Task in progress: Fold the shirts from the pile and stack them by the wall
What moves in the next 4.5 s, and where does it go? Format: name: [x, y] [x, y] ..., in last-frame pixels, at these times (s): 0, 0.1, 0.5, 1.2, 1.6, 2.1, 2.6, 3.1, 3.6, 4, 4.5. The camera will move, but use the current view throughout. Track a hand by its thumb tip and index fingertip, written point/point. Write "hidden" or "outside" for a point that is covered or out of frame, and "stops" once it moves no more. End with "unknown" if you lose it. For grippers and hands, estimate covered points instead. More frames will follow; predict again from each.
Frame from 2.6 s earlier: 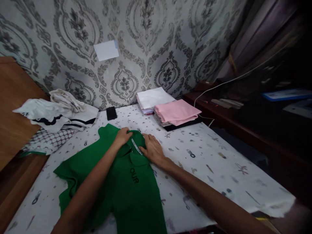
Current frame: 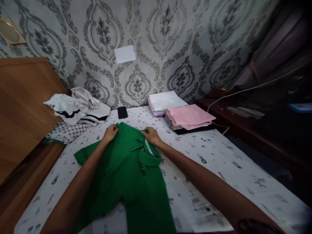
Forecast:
green polo shirt: [122, 170] [128, 164] [141, 158] [136, 158] [138, 165] [136, 163] [137, 164] [134, 161] stops
left hand: [118, 129]/[117, 130] [123, 123]/[123, 124] [137, 126]/[137, 123] [103, 150]/[100, 146] [101, 152]/[97, 150] [98, 176]/[93, 164] [98, 171]/[94, 160] [112, 142]/[110, 136] [105, 135]/[103, 132] [102, 136]/[100, 129] [107, 167]/[105, 156]
right hand: [143, 132]/[143, 133] [152, 129]/[152, 131] [167, 131]/[167, 129] [170, 207]/[166, 209] [191, 224]/[183, 221] [173, 212]/[165, 214] [168, 205]/[160, 200] [139, 152]/[137, 143] stops

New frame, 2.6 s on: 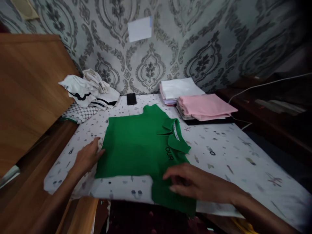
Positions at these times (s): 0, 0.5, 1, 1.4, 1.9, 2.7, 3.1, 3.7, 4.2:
green polo shirt: [142, 146] [140, 145] [140, 145] [141, 145] [141, 144] [142, 139] [142, 141] [143, 138] [142, 144]
left hand: [106, 148]/[103, 139] [120, 126]/[118, 120] [113, 118]/[111, 116] [111, 119]/[109, 112] [115, 146]/[113, 137] [164, 162]/[171, 161] [176, 158]/[186, 156] [189, 144]/[190, 147] [190, 144]/[189, 145]
right hand: [169, 182]/[162, 177] [145, 137]/[144, 128] [145, 136]/[144, 129] [146, 136]/[144, 129] [146, 137]/[145, 129] [189, 169]/[187, 165] [192, 161]/[192, 165] [189, 165]/[193, 169] [186, 197]/[186, 191]

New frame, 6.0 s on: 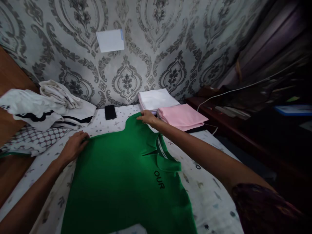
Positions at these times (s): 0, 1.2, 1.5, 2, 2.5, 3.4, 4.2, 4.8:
green polo shirt: [126, 174] [129, 183] [128, 183] [127, 183] [129, 185] [130, 182] [128, 195] [130, 183]
left hand: [88, 140]/[89, 140] [79, 158]/[82, 145] [80, 158]/[86, 150] [82, 159]/[83, 159] [84, 153]/[83, 150] [102, 154]/[97, 143] outside [142, 159]/[141, 160]

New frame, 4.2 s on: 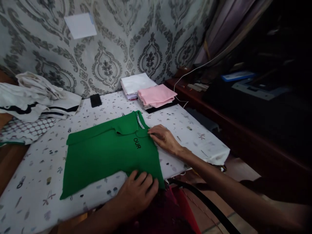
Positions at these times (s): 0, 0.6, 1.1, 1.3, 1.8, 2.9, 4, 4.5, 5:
green polo shirt: [111, 151] [114, 145] [115, 142] [115, 142] [115, 144] [113, 143] [112, 141] [113, 141] [110, 140]
left hand: [150, 191]/[160, 182] [122, 129]/[122, 130] [127, 125]/[126, 128] [126, 125]/[125, 128] [126, 126]/[125, 128] [123, 124]/[121, 129] [112, 131]/[114, 126] [112, 130]/[114, 128] [77, 184]/[77, 176]
right hand: [150, 135]/[146, 133] [153, 130]/[147, 129] [150, 141]/[153, 141] [152, 142]/[153, 142] [151, 137]/[154, 141] [126, 135]/[126, 137] [135, 127]/[129, 122] [128, 128]/[124, 124] [119, 138]/[113, 133]

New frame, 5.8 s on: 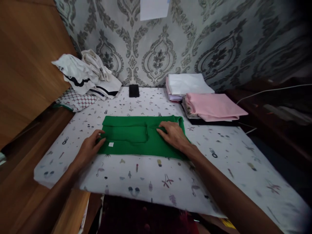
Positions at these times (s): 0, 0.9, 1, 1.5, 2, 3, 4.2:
green polo shirt: [146, 136] [145, 133] [147, 134] [144, 135] [140, 136] [142, 136] [144, 136]
left hand: [104, 138]/[104, 134] [137, 167]/[142, 147] [135, 166]/[141, 148] [125, 151]/[129, 139] [165, 128]/[161, 128] [168, 144]/[171, 130] [97, 122]/[99, 122]
right hand: [158, 129]/[158, 129] [143, 145]/[138, 137] [142, 145]/[138, 136] [173, 134]/[166, 129] [177, 137]/[179, 138] [195, 131]/[188, 136] [111, 139]/[110, 141]

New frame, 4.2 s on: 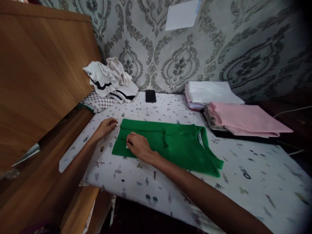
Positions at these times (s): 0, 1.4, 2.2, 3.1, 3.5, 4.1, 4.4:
green polo shirt: [163, 143] [173, 143] [178, 143] [178, 144] [182, 144] [182, 141] [181, 144]
left hand: [116, 124]/[118, 124] [138, 114]/[138, 111] [158, 126]/[161, 125] [160, 121]/[159, 122] [163, 130]/[162, 127] [165, 156]/[165, 143] [155, 135]/[157, 133]
right hand: [129, 142]/[128, 144] [143, 147]/[144, 145] [161, 149]/[161, 147] [165, 151]/[163, 143] [168, 152]/[168, 144] [158, 131]/[155, 125] [157, 130]/[157, 122]

